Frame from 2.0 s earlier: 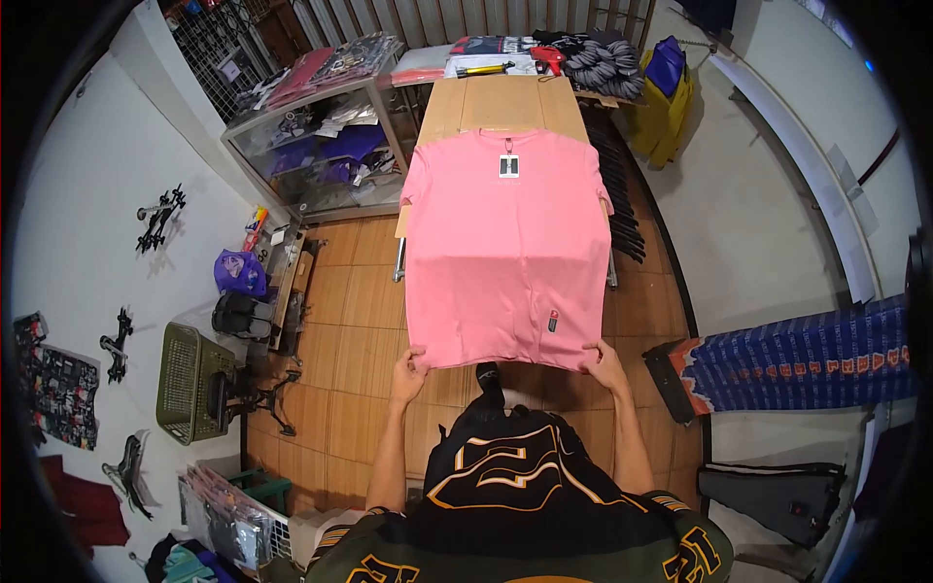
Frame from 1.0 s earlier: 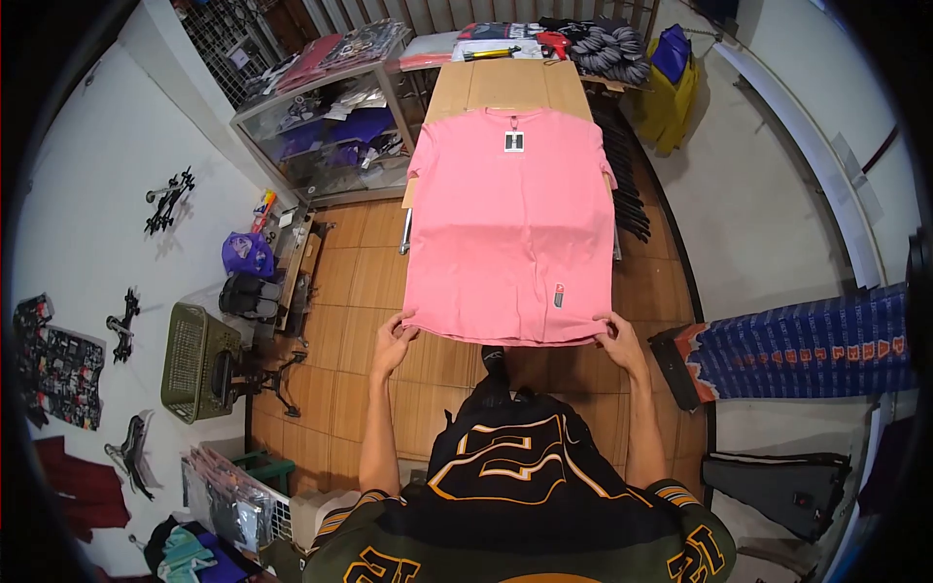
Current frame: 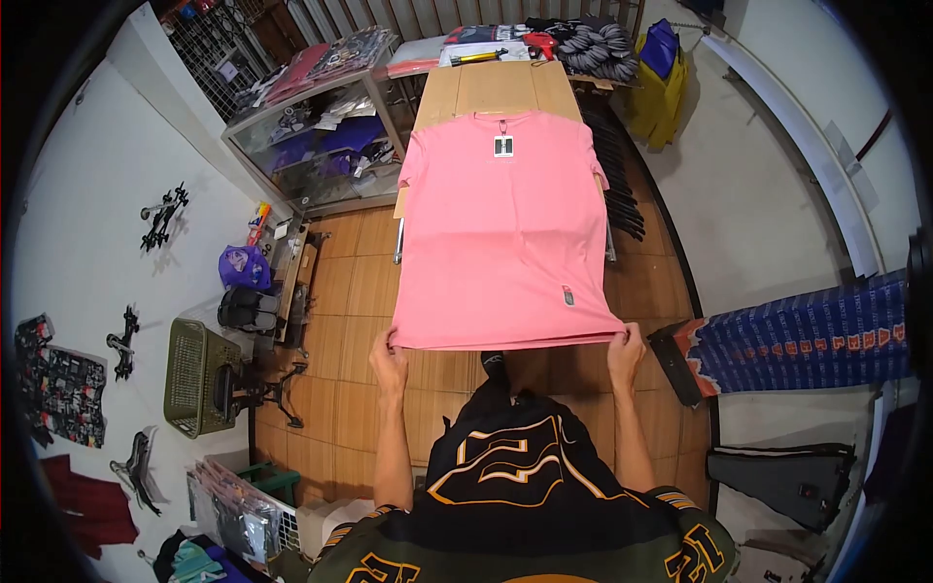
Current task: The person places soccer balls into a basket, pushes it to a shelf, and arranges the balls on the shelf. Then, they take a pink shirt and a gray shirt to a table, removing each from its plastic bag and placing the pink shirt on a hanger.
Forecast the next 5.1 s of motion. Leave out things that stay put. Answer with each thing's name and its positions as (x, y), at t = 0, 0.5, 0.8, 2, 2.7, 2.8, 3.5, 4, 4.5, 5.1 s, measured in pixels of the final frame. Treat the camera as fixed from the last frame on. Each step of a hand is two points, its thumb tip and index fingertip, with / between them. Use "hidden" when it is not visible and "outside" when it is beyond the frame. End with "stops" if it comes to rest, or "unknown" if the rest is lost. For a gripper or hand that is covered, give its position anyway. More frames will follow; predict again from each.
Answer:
pink t-shirt: (503, 229) (504, 232) (504, 230) (503, 194) stops
left hand: (392, 338)/(392, 324) (396, 345)/(402, 340) (389, 344)/(388, 339) (413, 275)/(410, 273) (405, 234)/(408, 238) (404, 232)/(408, 236) (400, 233)/(403, 238) (410, 246)/(407, 243) (421, 260)/(399, 261) (646, 267)/(639, 264)
right hand: (622, 334)/(620, 324) (604, 346)/(607, 341) (627, 339)/(628, 337) (598, 256)/(602, 254) (599, 228)/(604, 231) (600, 229)/(604, 231) (604, 233)/(608, 237) (601, 245)/(603, 244) (601, 267)/(602, 264) (662, 317)/(659, 316)

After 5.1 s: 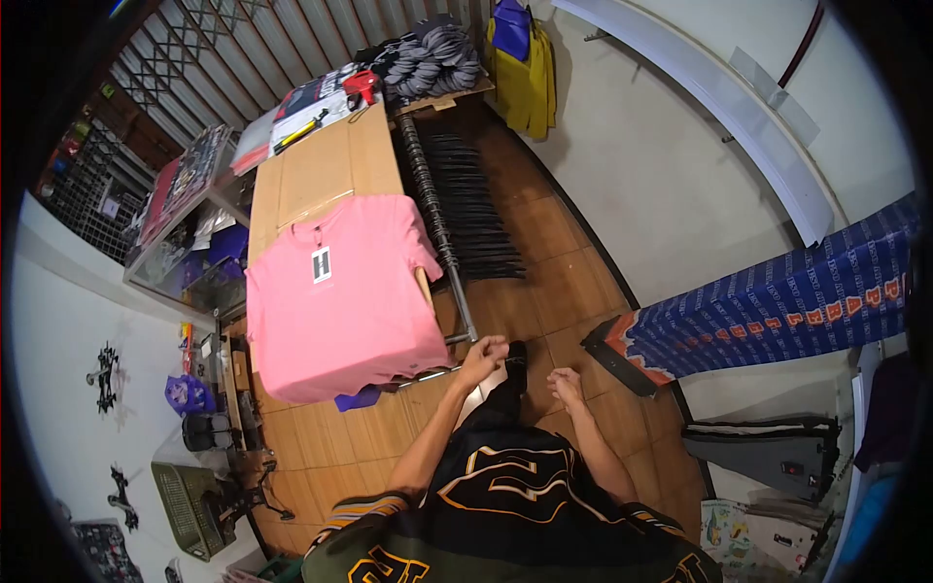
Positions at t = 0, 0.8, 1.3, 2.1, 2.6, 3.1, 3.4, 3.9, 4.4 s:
black clothes hanger: hidden (477, 281) (530, 300) (435, 406) (314, 399) (307, 278) (350, 209) (320, 209) (291, 227)
left hand: (506, 347)/(503, 339) (464, 277)/(475, 284) (520, 296)/(529, 305) (410, 437)/(400, 420) (289, 432)/(292, 422) (261, 316)/(261, 304) (270, 248)/(268, 238) (270, 240)/(266, 229) (270, 238)/(266, 229)
right hand: (553, 375)/(552, 372) (567, 305)/(566, 306) (558, 297)/(556, 283) (461, 412)/(460, 402) (330, 404)/(329, 386) (325, 289)/(326, 272) (360, 223)/(369, 210) (333, 216)/(339, 206) (304, 232)/(305, 222)

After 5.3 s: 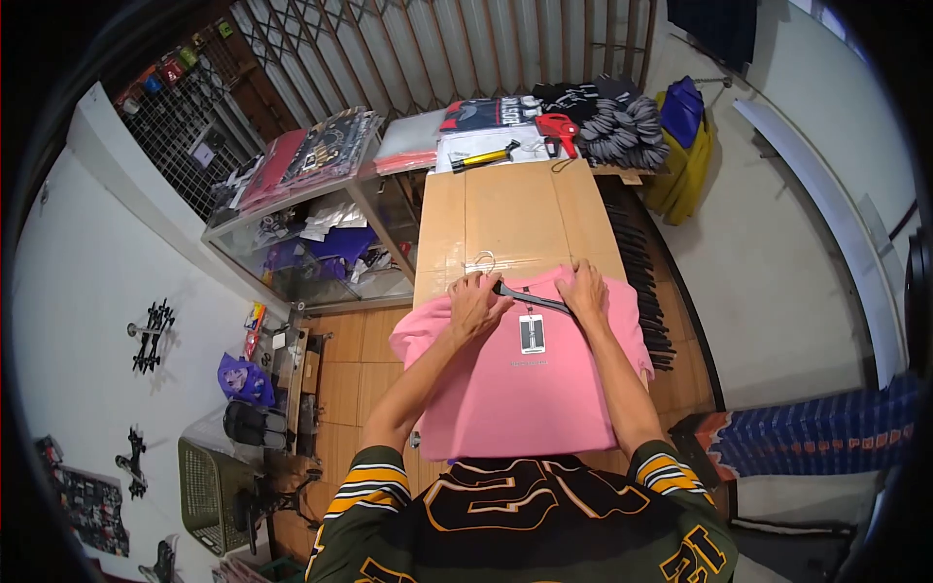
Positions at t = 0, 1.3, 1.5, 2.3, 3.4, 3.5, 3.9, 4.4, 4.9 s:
pink t-shirt: (522, 370) (526, 368) (523, 369) (532, 367) (497, 402) (484, 423) (421, 531) (356, 532) (307, 387)
black clothes hanger: (496, 287) (525, 256) (521, 257) (527, 256) (517, 282) (507, 322) (432, 578) (324, 507) (306, 358)
left hand: (510, 299)/(499, 277) (545, 266)/(535, 247) (533, 266)/(515, 245) (488, 275)/(479, 265) (422, 341)/(428, 344) (400, 380)/(408, 381) (322, 543)/(334, 538) (264, 471)/(270, 465) (255, 351)/(259, 344)
right hand: (565, 281)/(577, 268) (565, 316)/(569, 313) (566, 314)/(570, 312) (556, 329)/(561, 320) (386, 527)/(398, 531) (367, 538)/(380, 543) (317, 567)/(324, 572) (279, 495)/(291, 495) (286, 348)/(296, 349)

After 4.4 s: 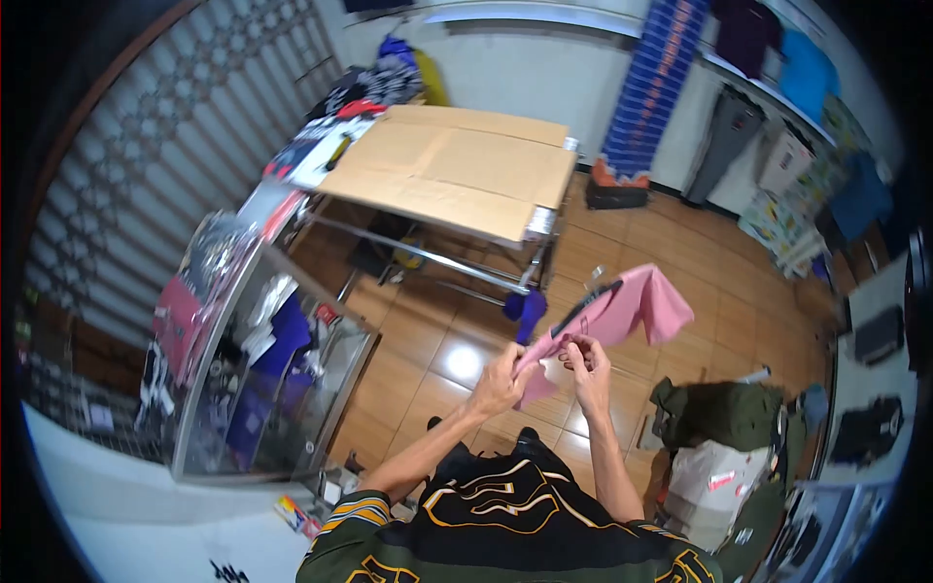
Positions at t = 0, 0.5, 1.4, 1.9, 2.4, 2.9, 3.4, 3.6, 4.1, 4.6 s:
pink t-shirt: (612, 318) (435, 381) (368, 306) (363, 298) (339, 274) (333, 269) (345, 265) stops
black clothes hanger: (586, 302) (400, 337) (355, 267) (356, 261) (330, 245) (326, 240) (329, 240) hidden hidden hidden
left hand: (535, 364)/(527, 358) (357, 391)/(352, 385) (301, 327)/(300, 323) (290, 323)/(290, 325) (292, 324)/(293, 328) (299, 341)/(300, 343) (306, 338)/(308, 341) (310, 329)/(311, 333) (328, 348)/(330, 347) (399, 371)/(403, 367)
right hand: (570, 345)/(570, 339) (379, 343)/(385, 340) (335, 272)/(337, 276) (344, 248)/(345, 255) (318, 236)/(320, 238) (315, 240)/(317, 241) (373, 288)/(372, 291) (398, 297)/(396, 299) (426, 352)/(421, 353) (466, 478)/(463, 478)

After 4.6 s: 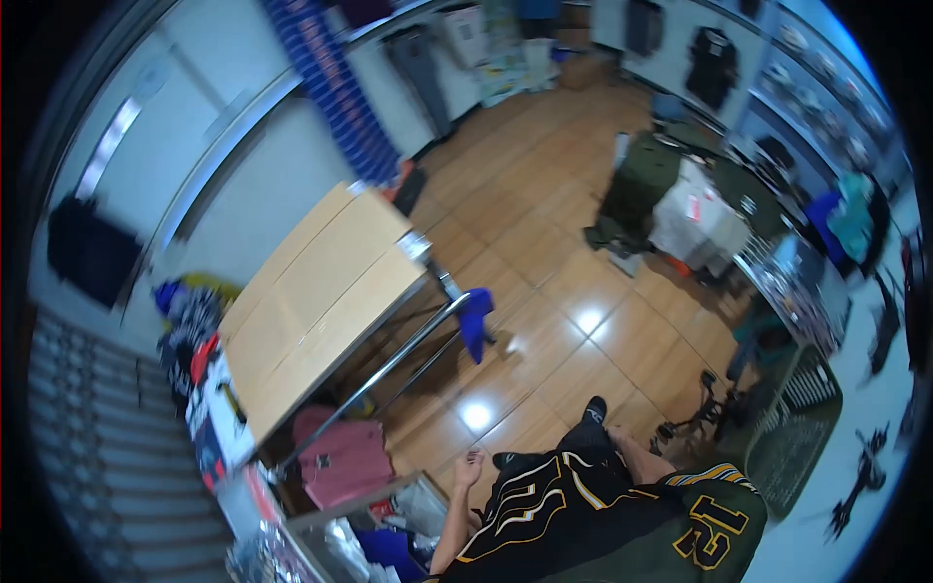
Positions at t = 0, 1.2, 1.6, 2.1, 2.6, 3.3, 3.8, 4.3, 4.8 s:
gray shirt in clear plastic bag: (799, 270) (799, 270) (799, 270) (799, 270) (845, 283) (847, 268) (801, 252) (732, 185) (628, 176)
left hand: (480, 453)/(477, 448) (651, 250)/(651, 254) (735, 237)/(734, 239) (811, 270)/(807, 272) (822, 295)/(818, 296) (843, 273)/(836, 276) (797, 231)/(792, 237) (711, 182)/(709, 190) (622, 189)/(614, 189)
right hand: (609, 429)/(608, 432) (741, 284)/(737, 288) (765, 281)/(761, 284) (803, 293)/(799, 296) (834, 302)/(831, 305) (820, 330)/(814, 327) (807, 267)/(801, 273) (742, 206)/(736, 205) (640, 167)/(627, 163)

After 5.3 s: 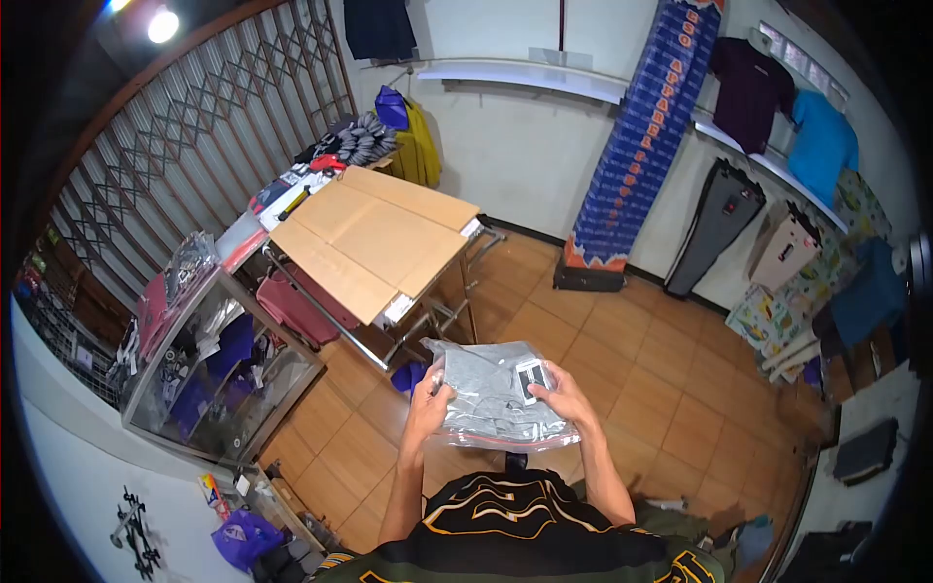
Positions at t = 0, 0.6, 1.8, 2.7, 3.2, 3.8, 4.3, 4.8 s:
gray shirt in clear plastic bag: (493, 394) (427, 255) (381, 230) (378, 229) (377, 228) (379, 227) stops
left hand: (449, 390)/(456, 374) (384, 263)/(384, 255) (412, 244)/(391, 232) (429, 224)/(429, 222) (430, 223)/(428, 223) (424, 227)/(420, 222) (406, 218)/(398, 208) (392, 232)/(387, 223)
right hand: (529, 389)/(529, 368) (453, 226)/(452, 207) (444, 230)/(447, 222) (439, 226)/(447, 220) (437, 223)/(446, 216) (435, 225)/(445, 215) stops

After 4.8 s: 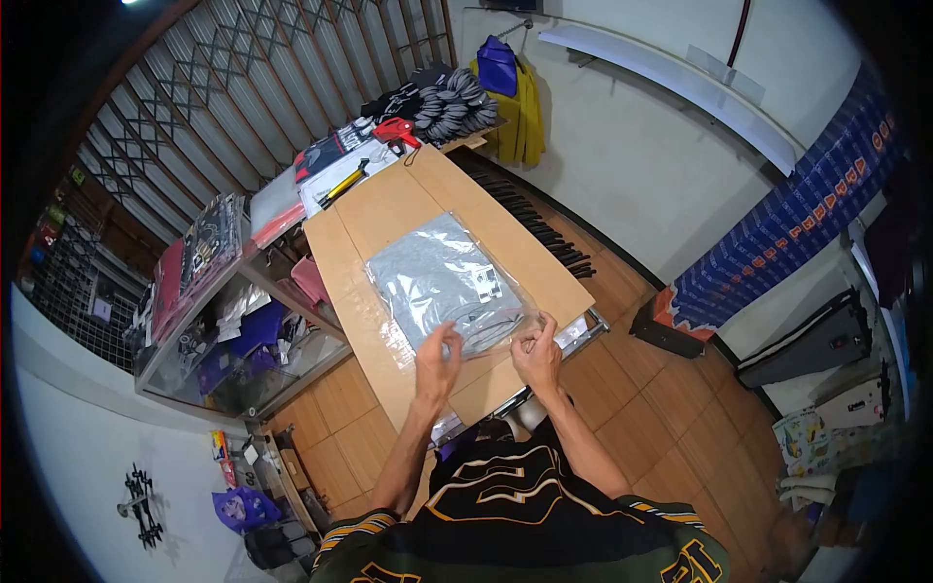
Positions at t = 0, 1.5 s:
left hand: (458, 340)/(453, 325) (398, 272)/(373, 263)
right hand: (520, 340)/(542, 315) (485, 346)/(477, 337)

